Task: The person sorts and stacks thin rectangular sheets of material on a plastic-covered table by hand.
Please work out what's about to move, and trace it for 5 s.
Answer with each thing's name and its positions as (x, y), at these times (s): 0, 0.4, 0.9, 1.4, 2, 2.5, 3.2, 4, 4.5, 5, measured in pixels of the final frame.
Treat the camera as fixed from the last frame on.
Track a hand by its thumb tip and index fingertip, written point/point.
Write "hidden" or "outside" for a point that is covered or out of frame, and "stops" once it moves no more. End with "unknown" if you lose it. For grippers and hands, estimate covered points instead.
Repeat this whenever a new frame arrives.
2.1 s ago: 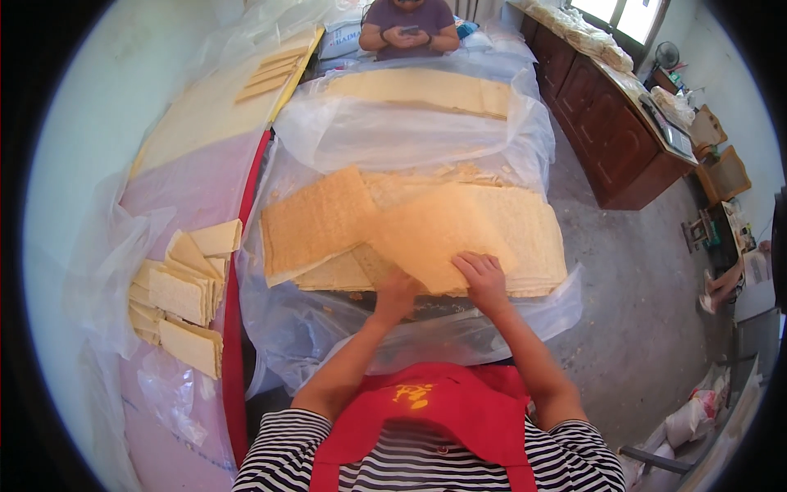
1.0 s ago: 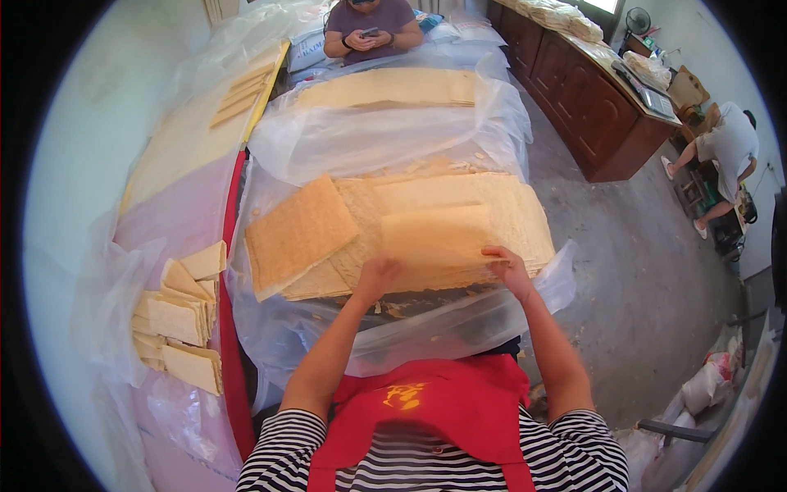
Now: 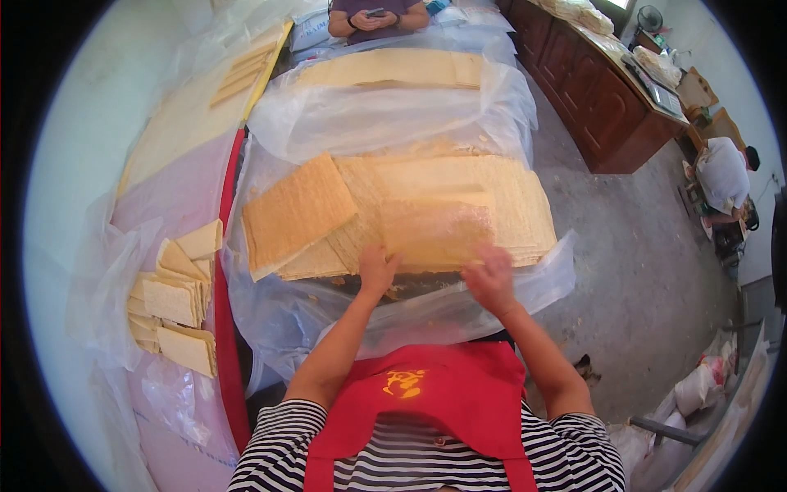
pale yellow thin sheet: (438, 230) (436, 231) (432, 230) (432, 228) (436, 229) (434, 229) (440, 217) (434, 227) (435, 211) (173, 228)
left hand: (401, 255)/(387, 251) (400, 256)/(387, 246) (419, 272)/(427, 254) (412, 271)/(419, 246) (404, 261)/(411, 241) (405, 251)/(408, 242) (416, 210)/(417, 192) (426, 243)/(416, 211) (407, 232)/(409, 223) (203, 266)/(199, 266)
right hand: (474, 268)/(477, 251) (462, 256)/(463, 253) (462, 252)/(463, 250) (451, 267)/(449, 242) (466, 255)/(460, 234) (470, 253)/(468, 243) (474, 208)/(479, 211) (449, 232)/(458, 204) (468, 217)/(473, 196) (472, 207)/(474, 198)

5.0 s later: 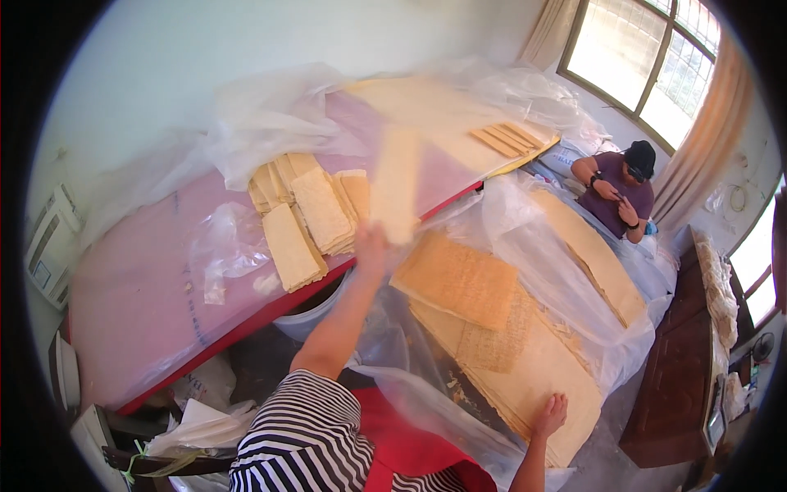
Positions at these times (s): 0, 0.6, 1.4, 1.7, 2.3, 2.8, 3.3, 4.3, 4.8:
pale yellow thin sheet: (396, 182) (338, 215) stops
orange-tan thin sheet: (456, 280) (457, 279) (454, 267) (463, 233) (475, 214) (522, 277) (492, 357) (512, 382) (528, 387)
left hand: (377, 227)/(375, 223) (456, 309)/(455, 299) (462, 289)/(467, 279) (449, 232)/(452, 223) (462, 213)/(463, 205) (495, 257)/(498, 244) (469, 322)/(470, 316) (473, 382)/(491, 381) (506, 424)/(519, 415)
right hand: (551, 399)/(556, 395) (541, 404)/(555, 397) (540, 404)/(556, 397) (538, 403)/(554, 397) (539, 404)/(555, 396) (524, 373)/(526, 362) (517, 396)/(514, 391) (540, 421)/(549, 410) (494, 428)/(512, 420)

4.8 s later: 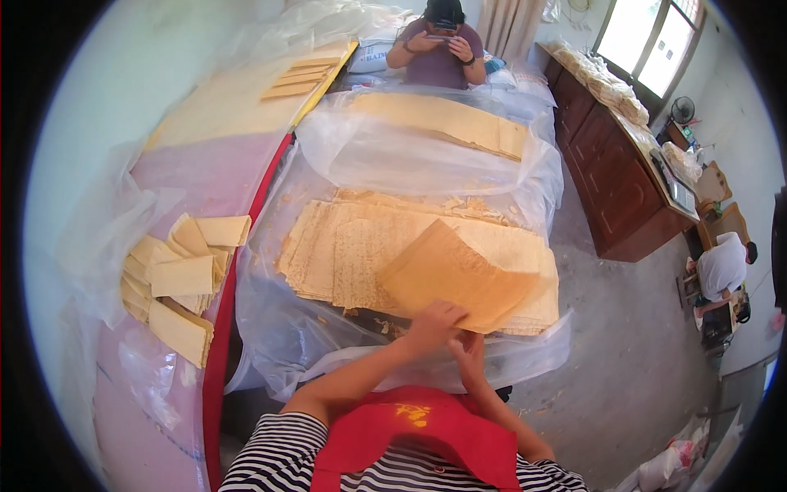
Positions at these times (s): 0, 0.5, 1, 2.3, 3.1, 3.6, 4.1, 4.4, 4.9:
orange-tan thin sheet: (457, 278) (482, 272) (487, 268) (447, 296) (448, 303) (447, 300) (452, 284) stops
left hand: (459, 329)/(465, 313) (448, 309)/(456, 288) (419, 290)/(417, 263) (404, 319)/(389, 289) (399, 326)/(405, 302) (397, 321)/(402, 314) (408, 302)/(403, 280) (439, 322)/(449, 293) (429, 309)/(438, 286)
right hand: (453, 340)/(464, 320) (517, 308)/(522, 300) (549, 277)/(554, 260) (492, 320)/(497, 310) (490, 332)/(499, 318) (482, 340)/(481, 329) (482, 308)/(480, 307) (485, 306)/(485, 304) (460, 322)/(467, 292)

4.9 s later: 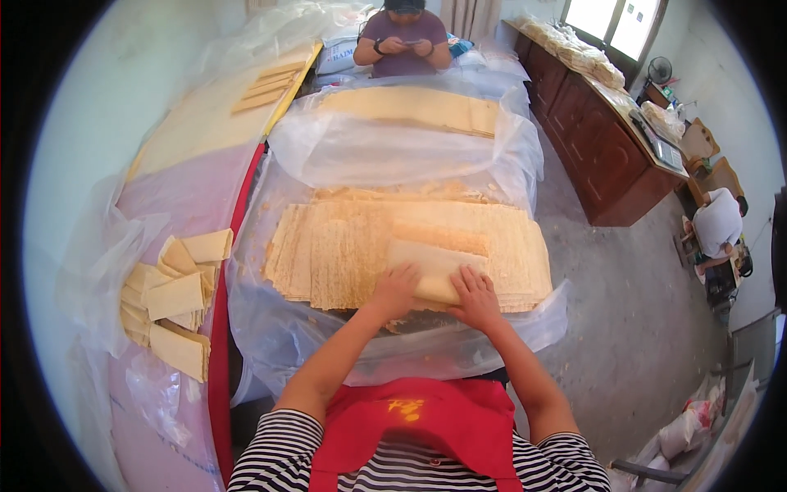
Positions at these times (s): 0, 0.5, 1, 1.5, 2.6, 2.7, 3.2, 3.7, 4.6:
orange-tan thin sheet: (438, 264) (437, 261) (433, 254) (442, 262) (430, 244) (431, 230) (352, 238) (171, 317) (171, 331)
left hand: (417, 297)/(424, 272) (395, 260)/(395, 255) (396, 250)/(385, 245) (445, 270)/(448, 248) (408, 249)/(411, 230) (405, 235)/(399, 215) (357, 264)/(345, 249) (174, 321)/(163, 323) (356, 304)/(357, 278)
right hand: (451, 307)/(453, 276) (475, 270)/(473, 267) (476, 258)/(494, 243) (465, 260)/(474, 240) (464, 262)/(458, 245) (471, 251)/(466, 235) (412, 268)/(410, 250) (416, 278)/(414, 269) (450, 290)/(449, 284)

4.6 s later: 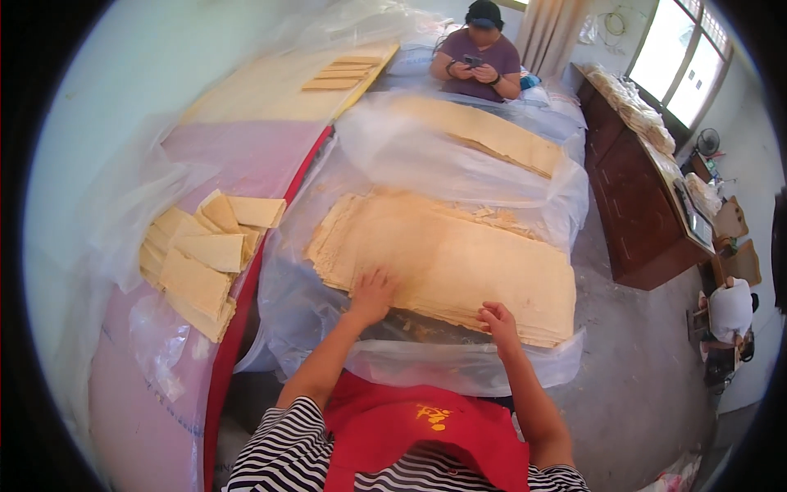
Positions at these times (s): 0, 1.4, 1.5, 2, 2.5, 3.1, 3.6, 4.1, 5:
narrow wrinkled sheet: (393, 252) (445, 251) (437, 257) (437, 257) (437, 257) (437, 257) (437, 257) (437, 257) hidden
long tan thin sheet: (455, 264) (455, 264) (396, 249) (394, 245) (395, 242) (392, 234) (387, 237) (436, 228) (500, 262)
left hand: (391, 304)/(399, 279) (349, 278)/(351, 277) (345, 274)/(348, 274) (355, 266)/(349, 268) (372, 274)/(363, 249) (372, 270)/(377, 253) (373, 277)/(378, 251) (376, 264)/(375, 239) (493, 278)/(498, 251)
right hand: (484, 311)/(483, 305) (455, 304)/(459, 283) (454, 303)/(459, 280) (456, 305)/(461, 283) (456, 304)/(462, 282) (400, 246)/(409, 232) (400, 245)/(403, 236) (453, 239)/(447, 237) (548, 301)/(541, 297)

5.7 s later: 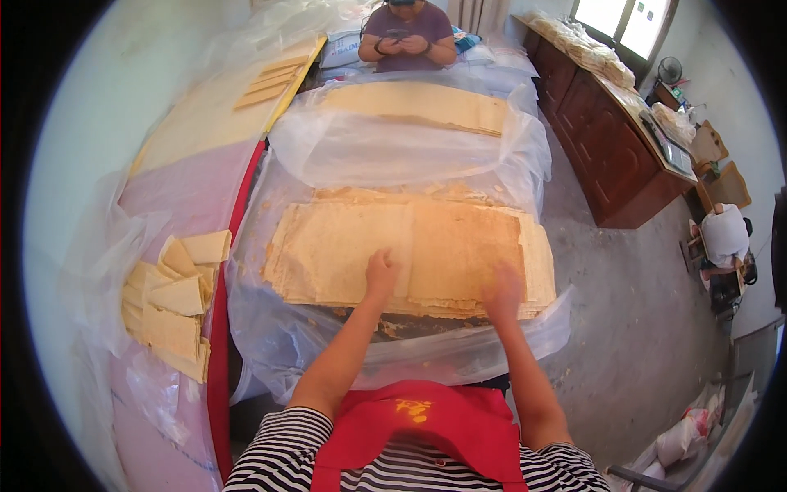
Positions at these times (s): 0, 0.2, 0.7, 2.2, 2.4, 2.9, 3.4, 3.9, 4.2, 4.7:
long tan thin sheet: (457, 252) (456, 250) (463, 250) (567, 226) (583, 220) (660, 218) (476, 238) (463, 250) stops
left hand: (398, 265)/(391, 252) (396, 254)/(394, 250) (419, 255)/(427, 259) (405, 264)/(406, 243) (406, 265)/(405, 244) (387, 242)/(387, 235) (358, 220)/(358, 222) (361, 215)/(362, 217) (362, 218)/(363, 219) (364, 221)/(363, 218)
right hand: (484, 287)/(495, 266) (444, 298)/(453, 274) (438, 305)/(450, 276) (634, 226)/(634, 219) (648, 225)/(647, 218) (689, 237)/(687, 231) (495, 288)/(487, 267) (463, 299)/(457, 280) stops

